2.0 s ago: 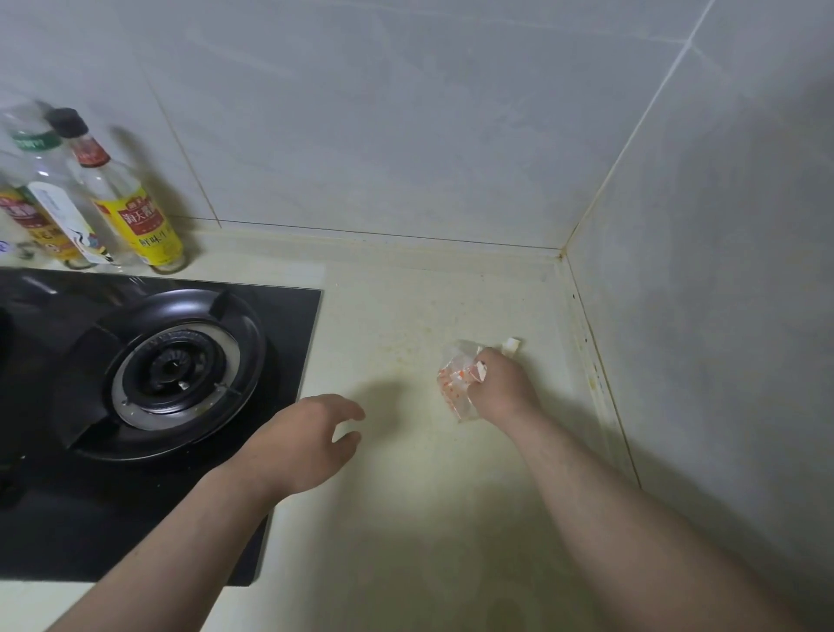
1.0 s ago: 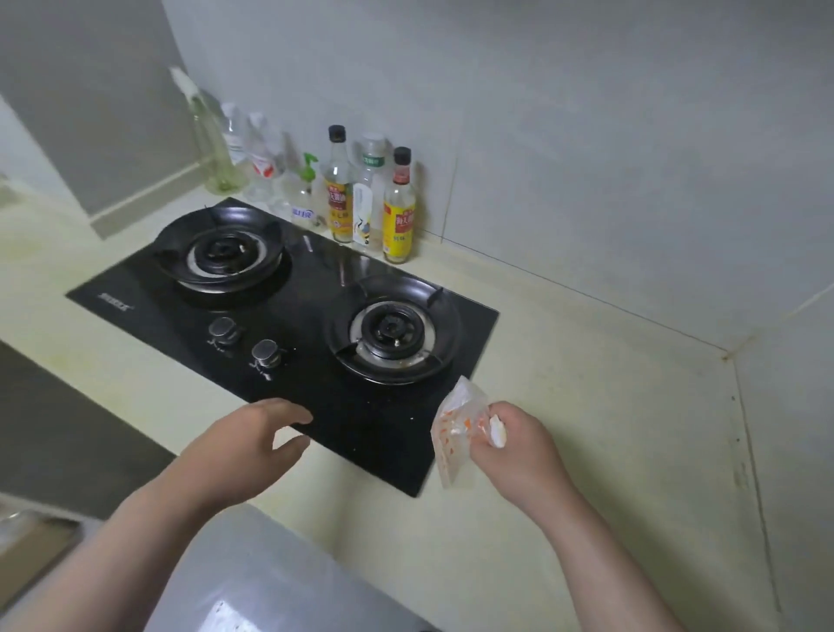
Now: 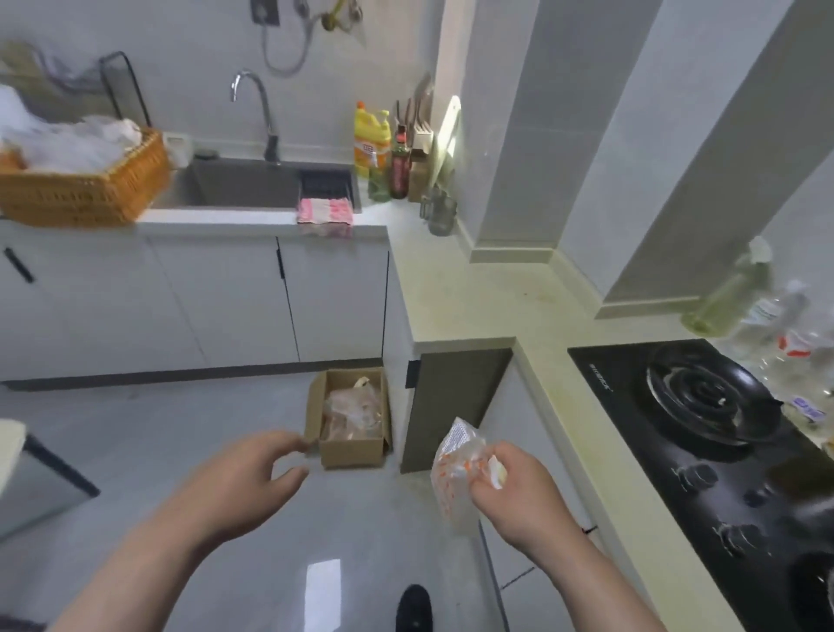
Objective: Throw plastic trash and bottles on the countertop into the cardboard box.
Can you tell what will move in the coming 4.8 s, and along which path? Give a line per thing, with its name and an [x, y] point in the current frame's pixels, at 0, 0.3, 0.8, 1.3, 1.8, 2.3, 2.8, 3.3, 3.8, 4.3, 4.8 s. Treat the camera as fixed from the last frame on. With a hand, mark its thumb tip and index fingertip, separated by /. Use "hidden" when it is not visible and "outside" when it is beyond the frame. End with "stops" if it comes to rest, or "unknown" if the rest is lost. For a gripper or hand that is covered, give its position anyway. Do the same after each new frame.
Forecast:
clear plastic wrapper with orange print and crumpled tissue: [459, 469] [390, 387] [335, 293] [331, 306] [335, 362] [333, 421] [333, 412] [333, 412] hidden hidden hidden
left hand: [306, 462]/[314, 440] [272, 396]/[279, 380] [279, 285]/[281, 282] [276, 293]/[279, 294] [304, 359]/[308, 360] [309, 416]/[312, 415] [305, 384]/[308, 381] [304, 310]/[307, 307] [279, 235]/[279, 225] [264, 198]/[267, 188] [262, 186]/[267, 179]
right hand: [472, 467]/[475, 479] [402, 386]/[405, 393] [339, 292]/[340, 289] [336, 303]/[337, 307] [340, 363]/[340, 360] [335, 417]/[339, 418] [336, 390]/[337, 387] [329, 316]/[330, 315] [322, 242]/[327, 237] [315, 202]/[323, 197] [320, 194]/[326, 186]

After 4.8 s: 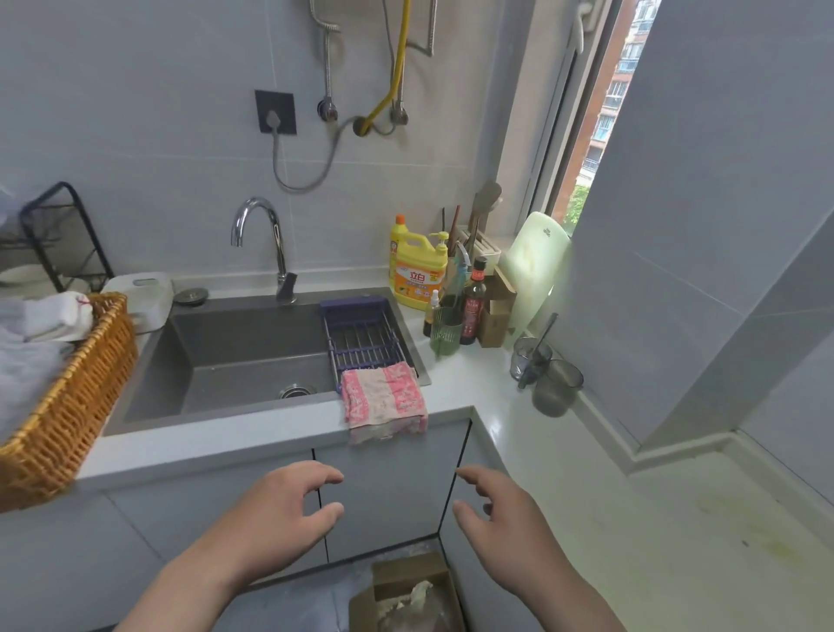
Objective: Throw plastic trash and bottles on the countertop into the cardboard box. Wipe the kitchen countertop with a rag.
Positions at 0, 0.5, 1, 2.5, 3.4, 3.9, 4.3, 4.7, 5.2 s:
pink and white striped rag: [383, 399] [383, 399] [383, 399] [379, 396] [494, 394] outside outside hidden hidden
left hand: [343, 506]/[350, 485] [369, 452]/[371, 428] [369, 434]/[369, 416] [365, 378]/[357, 374] [475, 354]/[484, 354] [655, 537]/[673, 552] outside unknown
right hand: [456, 498]/[454, 462] [483, 430]/[469, 403] [471, 418]/[462, 399] [399, 374]/[403, 376] [526, 404]/[525, 405] outside unknown

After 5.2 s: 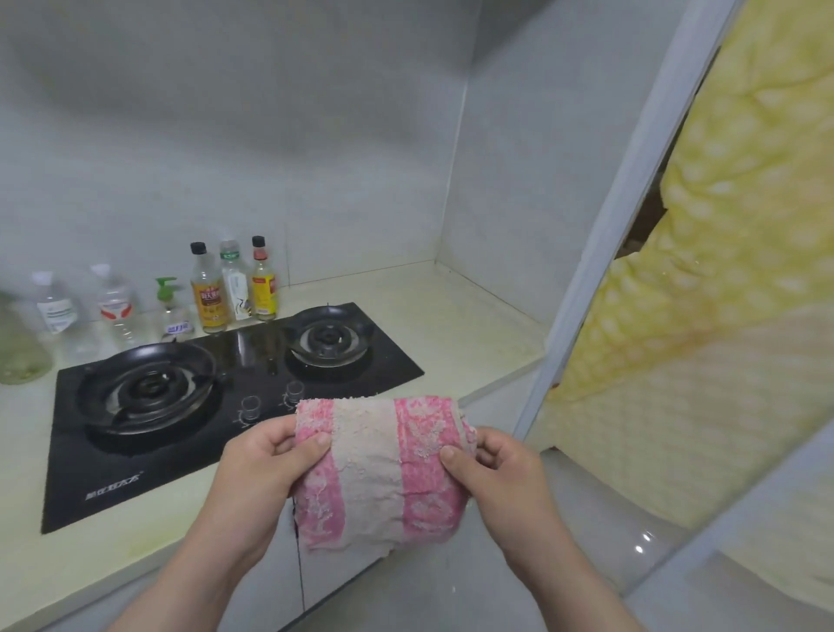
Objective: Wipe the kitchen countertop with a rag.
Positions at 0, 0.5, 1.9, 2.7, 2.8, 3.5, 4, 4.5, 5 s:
pink and white striped rag: [379, 472] [469, 391] [532, 336] [530, 345] [528, 347] [522, 351] [517, 349] [505, 343] [489, 331]
left hand: [325, 439]/[337, 427] [431, 369]/[442, 361] [511, 342]/[515, 337] [525, 348]/[525, 345] [531, 360]/[525, 350] [522, 357]/[510, 350] [517, 347]/[499, 335] [502, 337]/[485, 326] [486, 324]/[470, 314]
right hand: [442, 452]/[436, 452] [511, 378]/[509, 378] [547, 329]/[563, 329] [541, 341]/[530, 336] [540, 346]/[529, 341] [533, 350]/[519, 338] [522, 347]/[511, 332] [504, 339]/[497, 324] [488, 327]/[482, 312]

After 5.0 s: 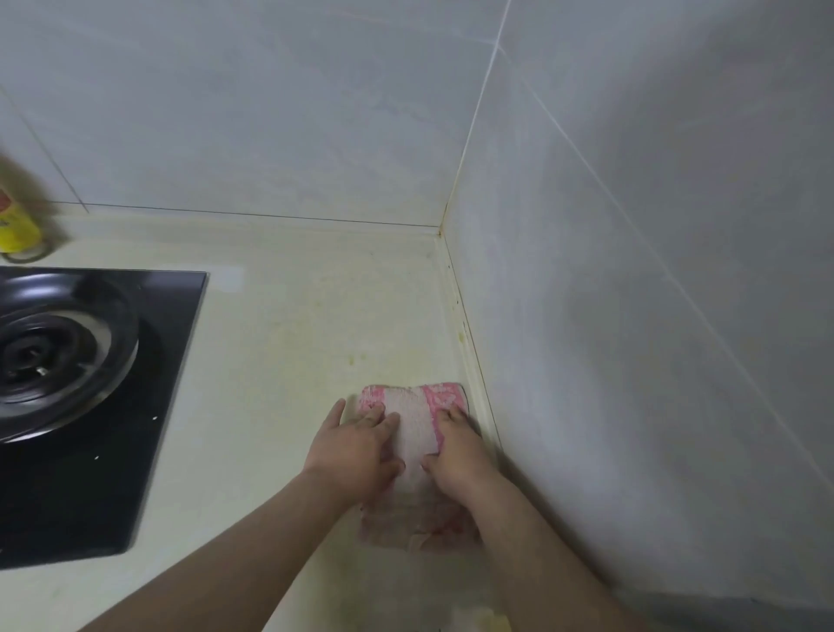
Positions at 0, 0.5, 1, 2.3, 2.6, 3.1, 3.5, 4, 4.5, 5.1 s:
pink and white striped rag: [414, 461] [408, 410] [402, 364] [394, 293] [393, 312] [389, 373] [388, 426] [385, 479] [385, 472] [373, 386]
left hand: [404, 453]/[398, 401] [400, 400]/[394, 356] [394, 355]/[389, 317] [386, 285]/[383, 258] [384, 306]/[380, 276] [379, 369]/[376, 330] [377, 423]/[373, 377] [357, 521]/[360, 477] [362, 477]/[375, 411] [359, 407]/[363, 332]
right hand: [422, 449]/[443, 398] [414, 400]/[435, 358] [408, 358]/[428, 321] [400, 286]/[413, 255] [398, 307]/[412, 274] [396, 368]/[413, 326] [400, 419]/[414, 371] [398, 469]/[399, 425] [390, 468]/[397, 408] [372, 402]/[385, 338]

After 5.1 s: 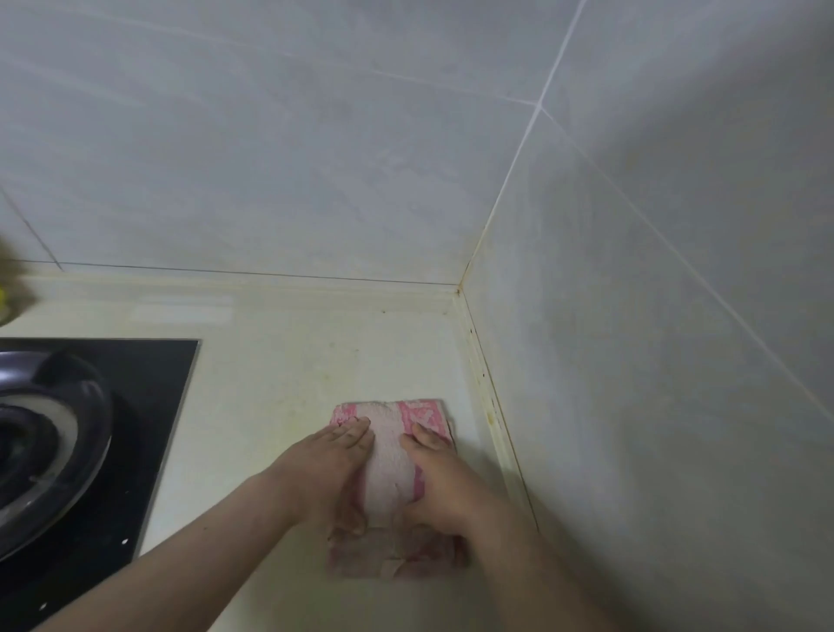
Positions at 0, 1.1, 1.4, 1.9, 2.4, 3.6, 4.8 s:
pink and white striped rag: [392, 485] [379, 365] [377, 358] [372, 356] [360, 387] [352, 513] outside
left hand: [377, 515]/[380, 416] [369, 384]/[366, 316] [364, 377]/[363, 317] [307, 244]/[295, 188] [299, 251]/[295, 188] [118, 561]/[126, 506] [102, 568]/[112, 514]
right hand: [392, 506]/[404, 420] [372, 382]/[389, 321] [369, 358]/[385, 317] [336, 345]/[342, 309] [321, 379]/[332, 336] [299, 506]/[313, 441] outside/[324, 543]

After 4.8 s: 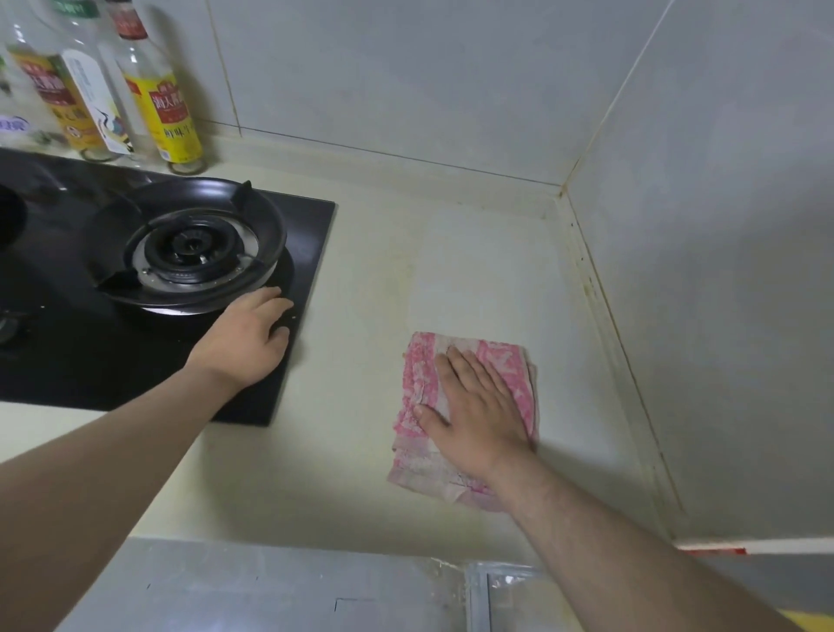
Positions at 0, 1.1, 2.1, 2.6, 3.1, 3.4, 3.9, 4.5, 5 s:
pink and white striped rag: [465, 417] [475, 475] [442, 510] [433, 431] [427, 365] [424, 323] [418, 276] [411, 252] [412, 284]
right hand: [421, 398]/[440, 346] [428, 448]/[450, 389] [386, 513]/[406, 431] [383, 412]/[408, 355] [383, 346]/[406, 301] [382, 305]/[402, 267] [378, 259]/[395, 229] [373, 239]/[387, 212] [373, 266]/[387, 233]

